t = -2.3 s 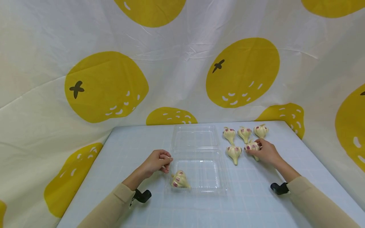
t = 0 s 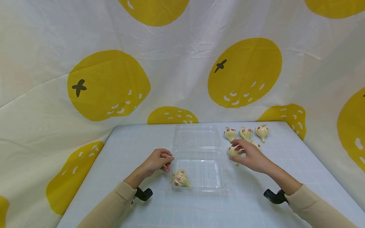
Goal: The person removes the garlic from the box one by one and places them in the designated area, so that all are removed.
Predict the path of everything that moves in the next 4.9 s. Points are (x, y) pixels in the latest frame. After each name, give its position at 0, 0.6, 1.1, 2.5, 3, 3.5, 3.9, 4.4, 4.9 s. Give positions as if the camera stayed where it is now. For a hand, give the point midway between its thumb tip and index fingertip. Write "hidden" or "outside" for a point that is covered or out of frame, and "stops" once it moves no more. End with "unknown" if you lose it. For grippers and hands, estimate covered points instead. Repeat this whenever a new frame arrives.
white garlic bulb with purple spots: (181, 179) (181, 179) (181, 179) (180, 178) (179, 178) (179, 177) (188, 171) (206, 162) (222, 157)
right hand: (230, 152) (209, 167) (193, 176) (178, 180) (178, 181) (177, 181) (186, 175) (204, 167) (222, 160)

